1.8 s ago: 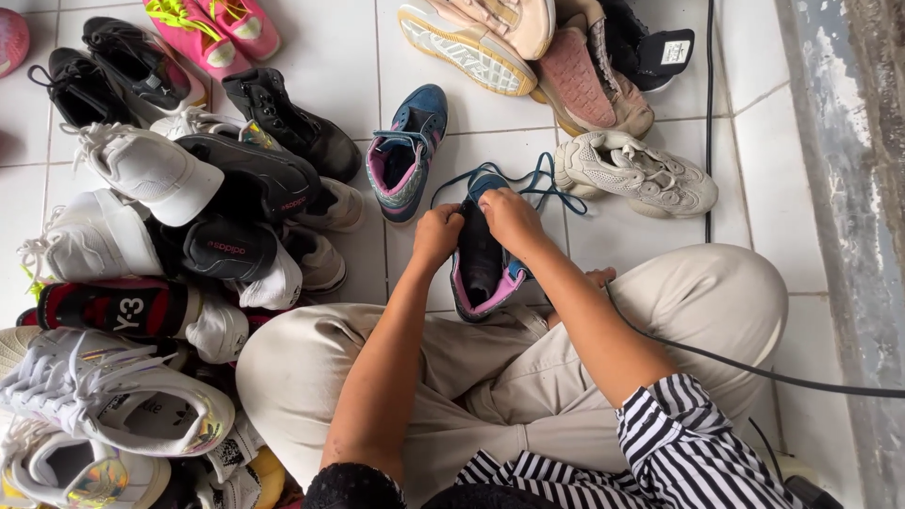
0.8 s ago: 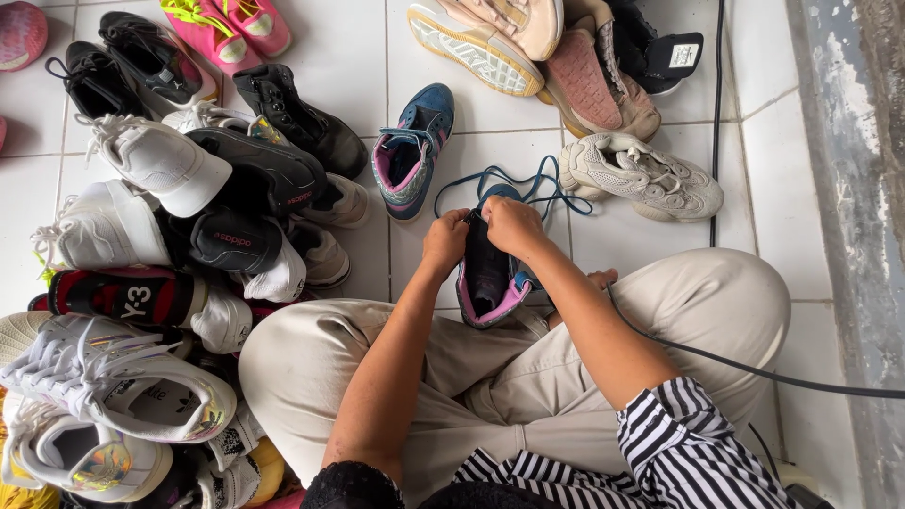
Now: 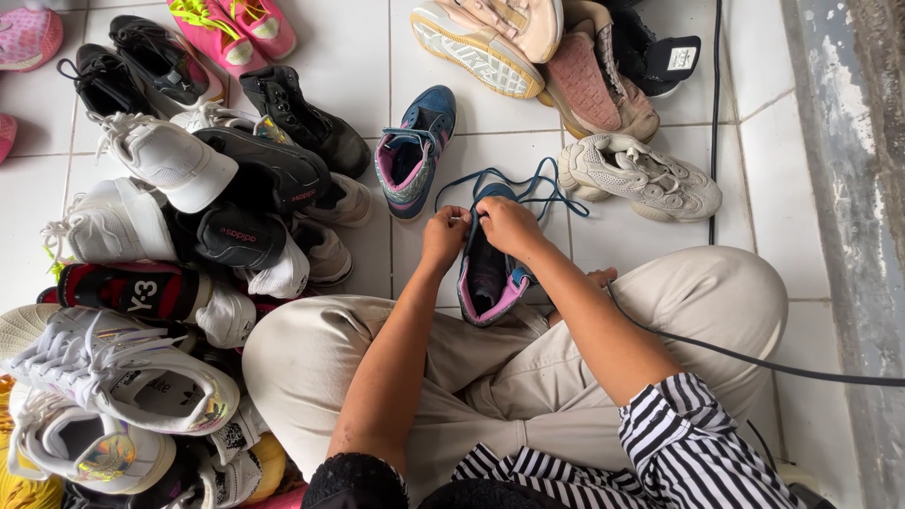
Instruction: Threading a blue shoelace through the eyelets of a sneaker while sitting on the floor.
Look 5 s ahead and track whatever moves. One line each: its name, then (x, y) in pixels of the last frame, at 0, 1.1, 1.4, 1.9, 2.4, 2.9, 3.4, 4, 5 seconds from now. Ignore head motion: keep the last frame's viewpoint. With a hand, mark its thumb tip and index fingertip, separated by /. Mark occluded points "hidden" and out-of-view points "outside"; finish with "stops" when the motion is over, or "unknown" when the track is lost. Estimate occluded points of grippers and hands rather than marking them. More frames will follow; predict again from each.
blue shoelace: (526, 187) (482, 175) (482, 177) (435, 203) (448, 191) (451, 207) (502, 189) (478, 202) (499, 194)
left hand: (467, 218)/(470, 218) (459, 220)/(457, 218) (449, 224)/(450, 223) (363, 176)/(372, 174) (437, 210)/(433, 201) (470, 213)/(479, 195) (475, 205)/(483, 225) (506, 239)/(491, 238) (440, 203)/(434, 192)
right hand: (483, 217)/(481, 213) (501, 215)/(501, 210) (485, 208)/(484, 207) (512, 209)/(510, 196) (515, 223)/(515, 214) (484, 188)/(485, 211) (547, 155)/(550, 144) (469, 211)/(469, 212) (498, 163)/(494, 166)

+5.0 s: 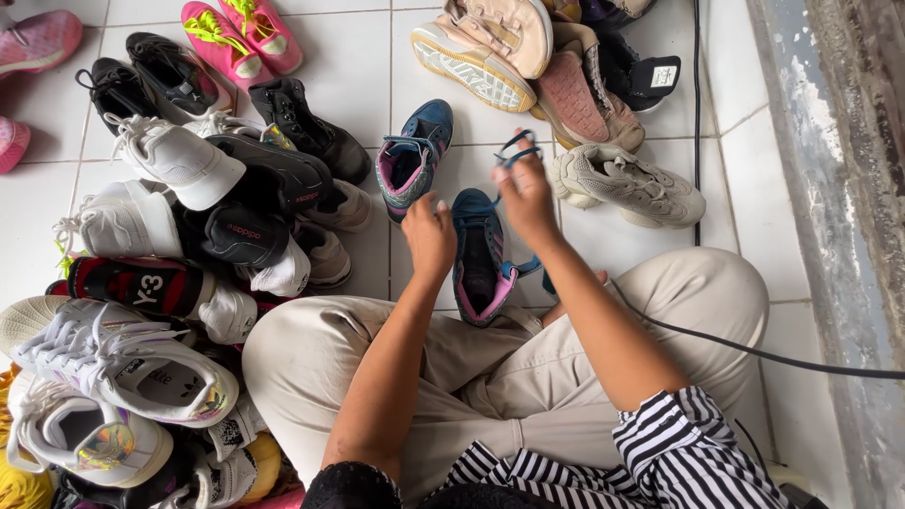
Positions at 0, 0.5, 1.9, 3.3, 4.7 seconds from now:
blue shoelace: (498, 195) (447, 206) (462, 214) (470, 213) (534, 223)
left hand: (441, 204)/(435, 194) (417, 185)/(435, 194) (381, 175)/(390, 155) (470, 206)/(459, 177) (436, 201)/(446, 197)
right hand: (497, 163)/(493, 167) (465, 226)/(463, 225) (544, 231)/(542, 230) (465, 197)/(459, 202) (476, 216)/(476, 218)

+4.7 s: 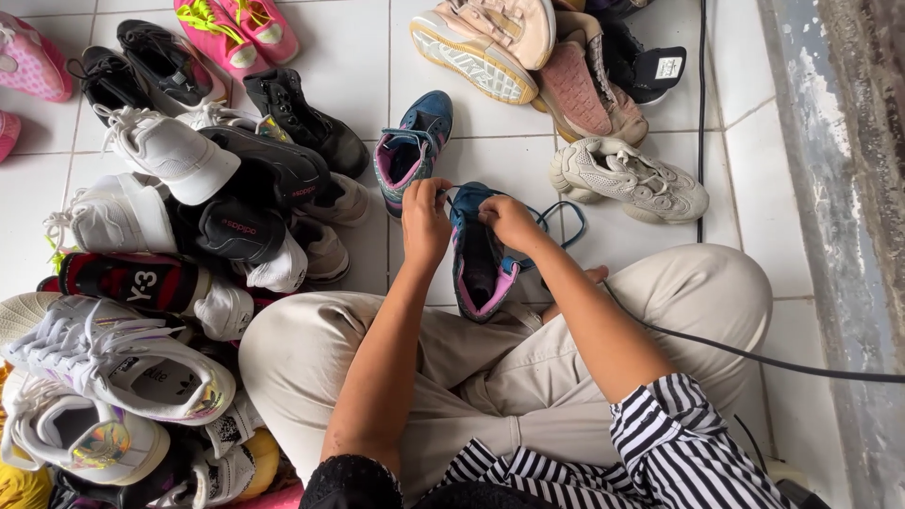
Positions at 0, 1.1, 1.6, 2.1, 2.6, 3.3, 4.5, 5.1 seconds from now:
blue sneaker with pink lining: (481, 256) (472, 259) (472, 255) (475, 257) (453, 255) (453, 255) (456, 248) (471, 241)
blue shoelace: (537, 216) (474, 194) (537, 174) (538, 180) (480, 143) (474, 158) (411, 186) (457, 157)
blue sneaker with pink lining: (412, 150) (405, 129) (401, 121) stops
left hand: (438, 194)/(448, 190) (412, 171)/(379, 178) (473, 221)/(450, 193) (476, 203)/(480, 200) (354, 150)/(355, 167) (313, 170)/(326, 184) (367, 160)/(366, 159) (380, 168)/(383, 167)
right hand: (478, 209)/(478, 211) (495, 177)/(490, 180) (705, 108)/(704, 106) (655, 103)/(655, 99) (649, 140)/(637, 138) (643, 134)/(635, 132) (464, 236)/(462, 236) (636, 126)/(636, 117)

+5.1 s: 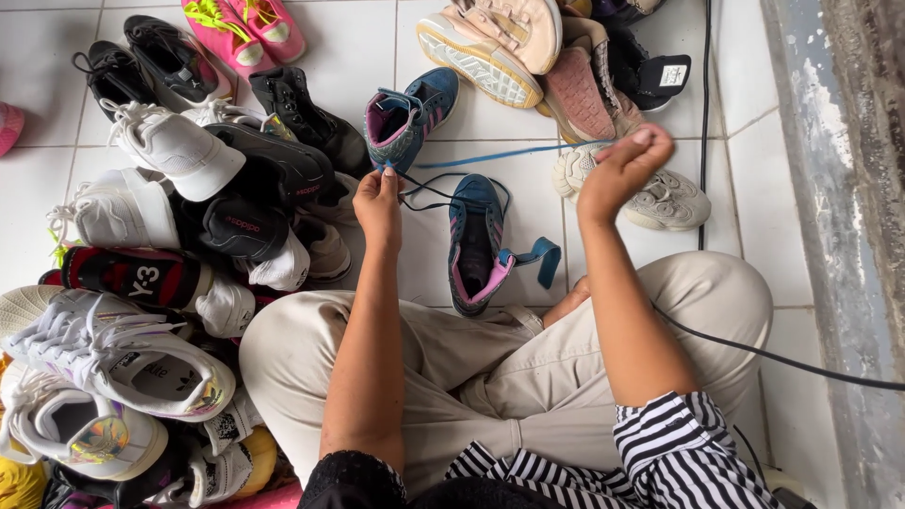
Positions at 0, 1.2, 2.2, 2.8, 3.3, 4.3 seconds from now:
blue shoelace: (467, 161) (496, 167) (407, 204) (414, 195) (409, 207) (399, 203)
left hand: (388, 171)/(391, 169) (453, 219)/(456, 217) (253, 176)/(263, 169) (450, 216)/(445, 211) (340, 202)/(333, 209) (430, 224)/(432, 225)
right hand: (649, 134)/(649, 125) (478, 217)/(476, 216) (482, 214)/(487, 193) (485, 216)/(498, 220) (490, 217)/(506, 207) (488, 222)/(492, 202)

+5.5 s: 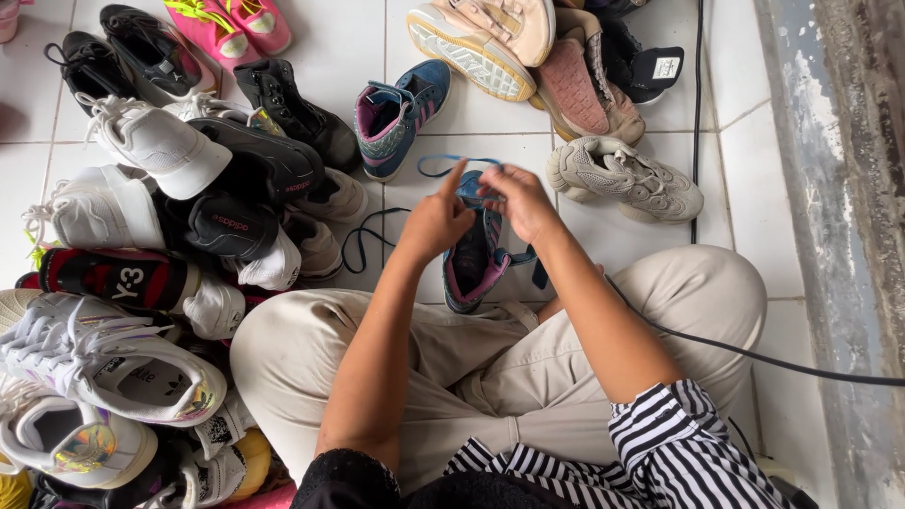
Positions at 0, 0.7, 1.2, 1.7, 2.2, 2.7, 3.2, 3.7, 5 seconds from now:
blue shoelace: (450, 160) (456, 175) (392, 205) (391, 202) (388, 205) (392, 207) (396, 208) (396, 208) (502, 202)
left hand: (468, 217)/(464, 159) (388, 191)/(385, 163) (486, 194)/(487, 190) (455, 175)/(455, 164) (464, 173)/(462, 172) (479, 209)/(474, 211) (484, 215)/(477, 217) (489, 216)/(484, 215) (453, 217)/(442, 222)
right hand: (487, 165)/(482, 175) (529, 142)/(541, 140) (472, 186)/(475, 183) (458, 205)/(466, 200) (473, 216)/(490, 214) (498, 211)/(496, 211) (499, 215)/(499, 211) (493, 219)/(497, 220) (564, 169)/(566, 162)

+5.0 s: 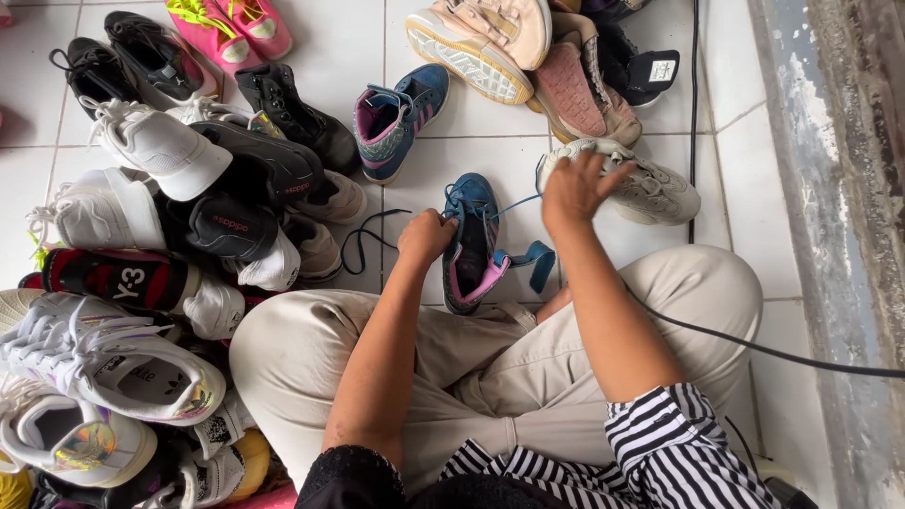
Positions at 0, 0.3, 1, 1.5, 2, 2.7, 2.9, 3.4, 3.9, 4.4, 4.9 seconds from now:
blue shoelace: (502, 208) (486, 210) (478, 210) (477, 209) (474, 207) (459, 172) (464, 169) (467, 188) (468, 202) (466, 216) (464, 219)
left hand: (454, 223)/(443, 227) (446, 213)/(432, 200) (456, 212)/(456, 219) (436, 201)/(444, 216) (354, 169)/(334, 174) (369, 158)/(383, 157) (368, 157)/(380, 157) (426, 172)/(419, 161) (469, 190)/(463, 193) (455, 228)/(454, 227) (453, 226)/(455, 224)
right hand: (564, 175)/(566, 168) (494, 212)/(497, 218) (497, 212)/(504, 213) (501, 194)/(502, 197) (588, 122)/(585, 123) (537, 180)/(537, 181) (563, 177)/(567, 173) (536, 174)/(538, 151) (483, 185)/(479, 182) (480, 219)/(475, 218) (469, 227)/(468, 227)

